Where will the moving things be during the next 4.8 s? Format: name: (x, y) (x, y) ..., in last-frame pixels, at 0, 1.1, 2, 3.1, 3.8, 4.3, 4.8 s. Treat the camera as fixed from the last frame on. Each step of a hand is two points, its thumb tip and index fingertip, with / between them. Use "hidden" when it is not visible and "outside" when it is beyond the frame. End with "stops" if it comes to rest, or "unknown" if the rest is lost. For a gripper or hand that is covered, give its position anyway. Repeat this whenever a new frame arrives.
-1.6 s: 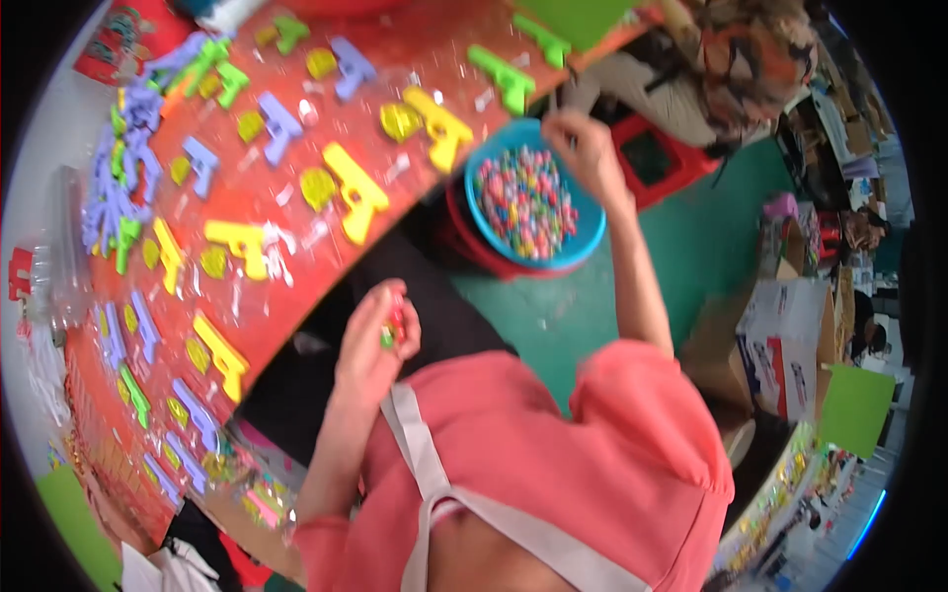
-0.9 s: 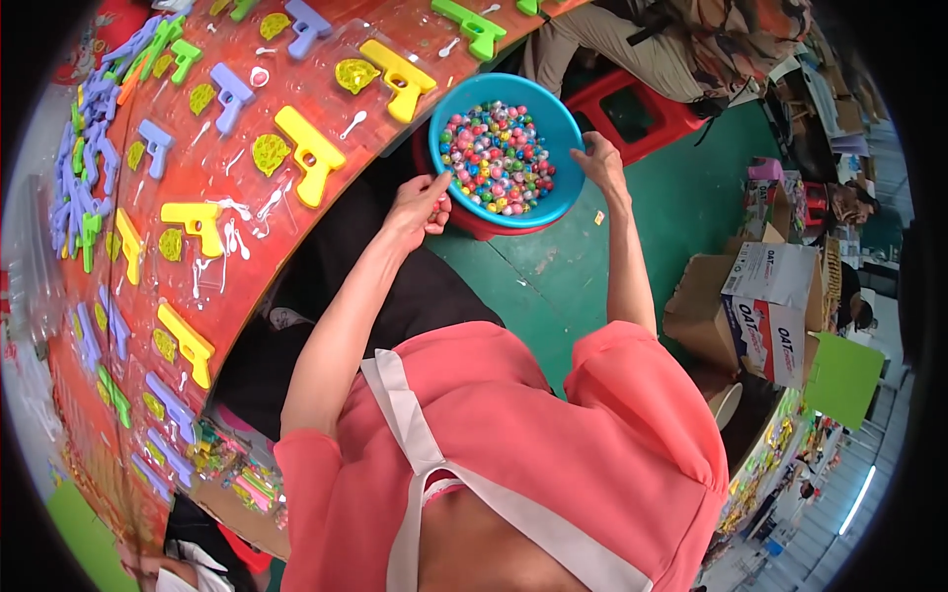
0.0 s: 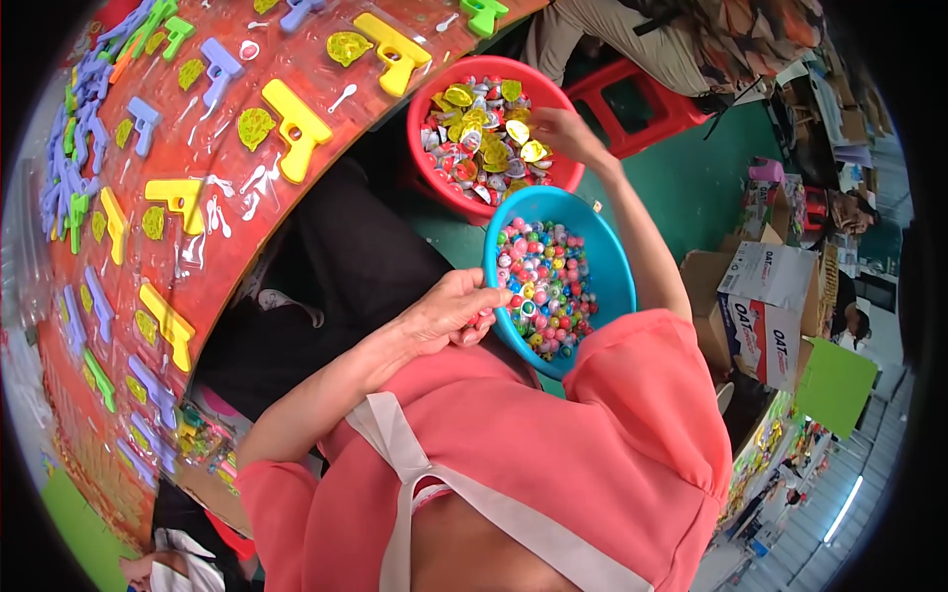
blue plastic bowl of beads: (558, 281) (527, 179) (504, 132) stops
translucent yellow toy piece: hidden (560, 49) outside stops
translucent yellow toy piece: hidden (581, 49) outside outside outside stops
handful of colorful beads: (477, 320) (441, 250) hidden hidden (432, 221) (378, 166) (317, 106)
handful of colorful beads: hidden hidden hidden hidden hidden (499, 140) (503, 67)
left hand: (513, 294)/(503, 301) (468, 208)/(469, 214) (428, 167)/(426, 185) (416, 217)/(416, 223) (437, 178)/(440, 198) (448, 170)/(445, 188) (308, 77)/(317, 84)
right hand: (538, 138)/(537, 127) (577, 47)/(569, 41) outside outside (496, 147)/(506, 131) (492, 140)/(492, 125) (491, 64)/(482, 60)

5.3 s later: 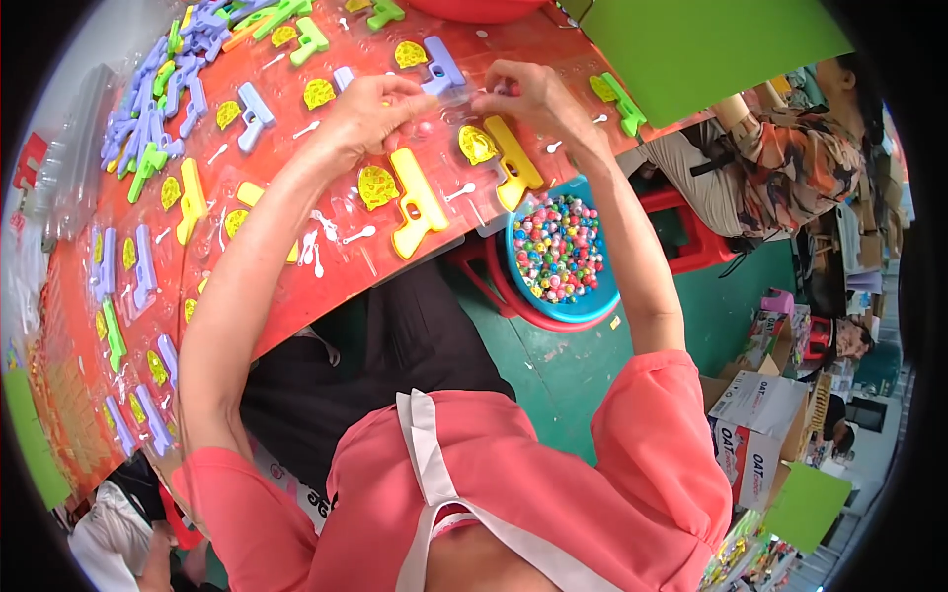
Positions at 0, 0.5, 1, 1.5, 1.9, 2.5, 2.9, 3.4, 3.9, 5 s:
handful of colorful beads: (391, 107) (351, 128) (374, 120) (347, 128) (298, 153) (283, 177) (347, 132) (483, 79) (470, 70) hidden
handful of colorful beads: (504, 90) (514, 75) (550, 67) (503, 76) (457, 88) (379, 116) (558, 70) (601, 82) hidden (626, 115)
left hand: (432, 103)/(424, 104) (366, 95)/(377, 95) (399, 75)/(401, 85) (374, 89)/(373, 98) (335, 156)/(329, 151) (288, 145)/(301, 137) (373, 90)/(383, 100) (508, 98)/(498, 87) (510, 54)/(507, 59) (549, 64)/(548, 58)
right hand: (477, 107)/(493, 90) (478, 70)/(479, 77) (523, 61)/(527, 61) (446, 122)/(450, 106) (390, 132)/(393, 116) (351, 140)/(363, 126) (539, 75)/(538, 69) (606, 55)/(587, 55) (646, 73)/(626, 72) (629, 124)/(631, 121)

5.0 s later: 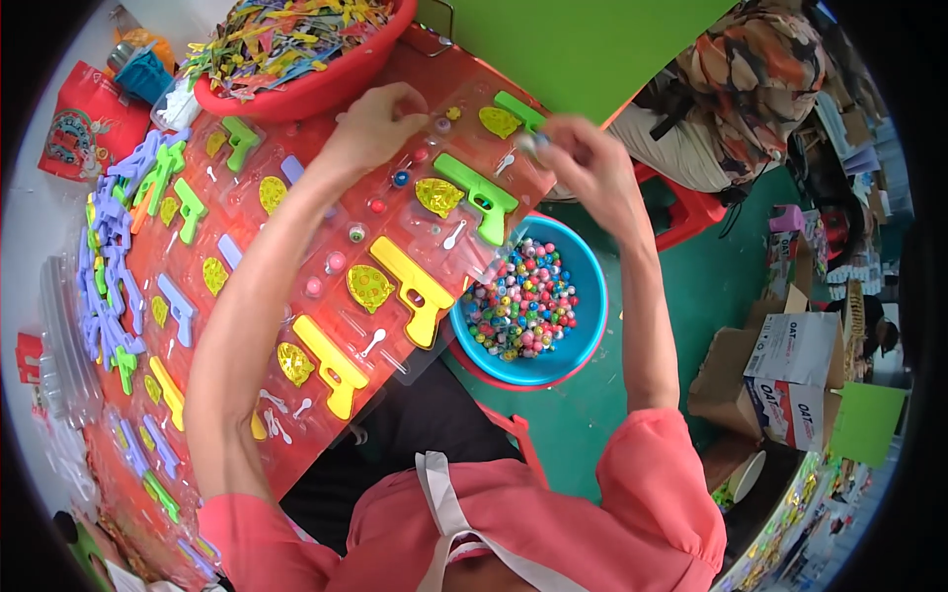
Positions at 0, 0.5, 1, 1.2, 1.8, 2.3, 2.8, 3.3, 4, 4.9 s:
handful of colorful beads: hidden hidden (387, 200) (261, 258) hidden hidden (241, 202) hidden hidden hidden
handful of colorful beads: (536, 144) (504, 75) (408, 107) (304, 148) hidden hidden hidden (287, 195) (290, 212) hidden
left hand: (425, 120)/(424, 110) (475, 99)/(459, 91) (392, 207)/(399, 189) (275, 266)/(276, 247) (243, 183)/(239, 168) (247, 203)/(245, 188) (234, 201)/(231, 186) (174, 281)/(169, 261) (292, 259)/(279, 246) (178, 257)/(179, 252)
right hand: (543, 156)/(546, 147) (496, 80)/(500, 68) (413, 114)/(406, 100) (315, 150)/(303, 134) (270, 159)/(262, 145) (353, 121)/(339, 112) (342, 122)/(336, 115) (280, 191)/(285, 186) (291, 206)/(293, 203) (232, 212)/(230, 202)

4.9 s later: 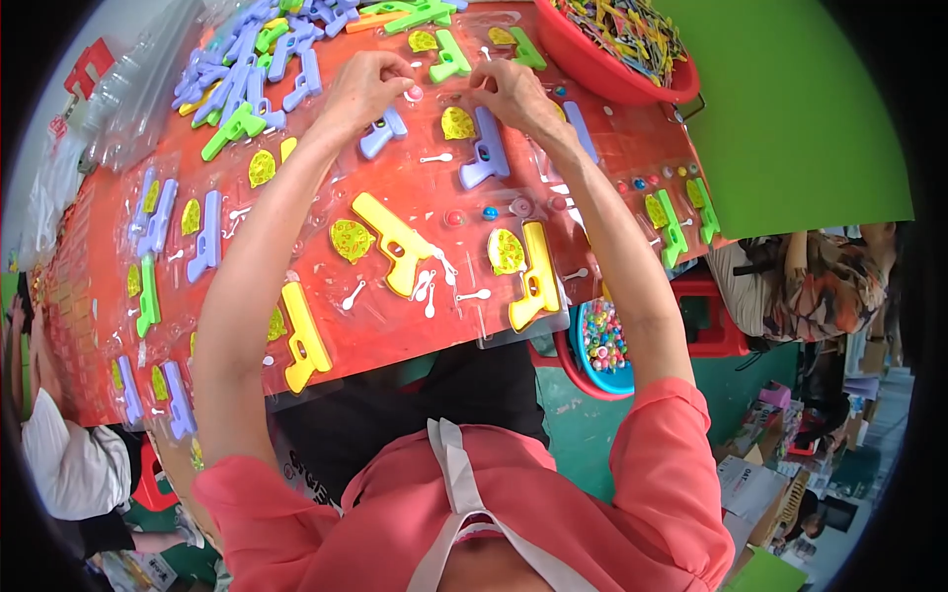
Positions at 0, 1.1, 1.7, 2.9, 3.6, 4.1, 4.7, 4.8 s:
handful of colorful beads: hidden (614, 334) (583, 343) (471, 345) (473, 317) (422, 328) (256, 298) (257, 287)
left hand: (407, 82)/(404, 80) (581, 257)/(588, 244) (586, 300)/(599, 306) (469, 304)/(504, 299) (463, 274)/(495, 282) (394, 289)/(432, 292) (242, 265)/(258, 257) (244, 249)/(261, 244)
right hand: (479, 95)/(478, 86) (605, 339)/(610, 323) (589, 360)/(592, 323) (472, 209)/(459, 183) (456, 74)/(467, 65) (455, 86)/(460, 72) (335, 197)/(327, 180) (347, 196)/(341, 178)

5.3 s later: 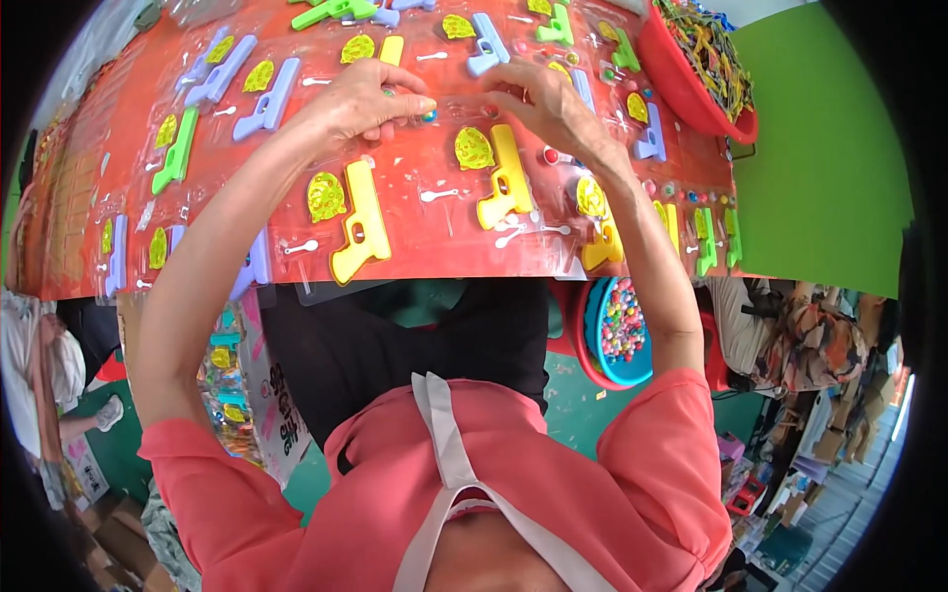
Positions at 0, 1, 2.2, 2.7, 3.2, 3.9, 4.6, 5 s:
handful of colorful beads: (400, 112) (338, 100) (307, 121) hidden hidden hidden hidden hidden
handful of colorful beads: hidden hidden hidden hidden hidden hidden (645, 362) (577, 214)
handful of colorful beads: hidden hidden hidden hidden hidden (651, 343) (668, 357) (686, 183)
left hand: (427, 103)/(423, 103) (365, 70)/(376, 61) (334, 100)/(351, 89) (344, 88)/(357, 70) (392, 144)/(406, 125) (598, 342)/(611, 327) (663, 348)/(660, 353) (655, 196)/(639, 197)
right hand: (493, 95)/(490, 84) (546, 142)/(547, 130) (376, 135)/(365, 113) (506, 152)/(501, 133) (654, 331)/(662, 319) (646, 341)/(649, 331) (690, 352)/(678, 338) (677, 189)/(674, 173)

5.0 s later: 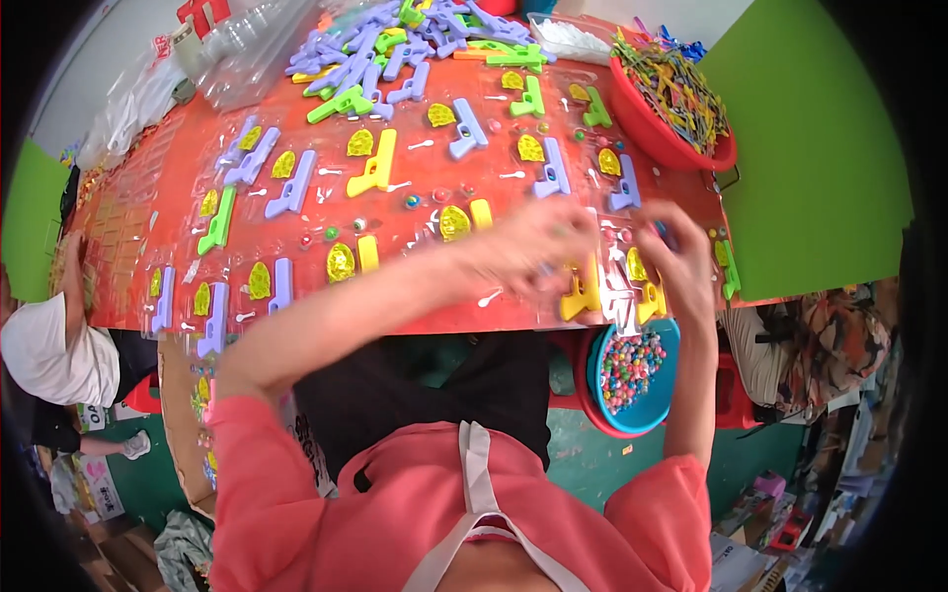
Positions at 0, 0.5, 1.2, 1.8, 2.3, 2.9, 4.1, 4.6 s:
handful of colorful beads: (569, 274) (403, 81) (390, 79) (484, 65) hidden hidden hidden (507, 70)
handful of colorful beads: (659, 231) (479, 80) hidden hidden hidden hidden (631, 126) hidden
left hand: (614, 248)/(606, 251) (425, 88)/(424, 89) (402, 49)/(409, 56) (484, 37)/(487, 42) (505, 89)/(504, 85) (507, 55)/(512, 55) (567, 78)/(557, 65) (526, 53)/(526, 55)
right hand: (650, 238)/(648, 223) (463, 95)/(471, 78) (449, 66)/(448, 73) (498, 75)/(504, 87) (536, 80)/(545, 75) (563, 50)/(564, 55) (609, 124)/(607, 127) (575, 75)/(580, 72)

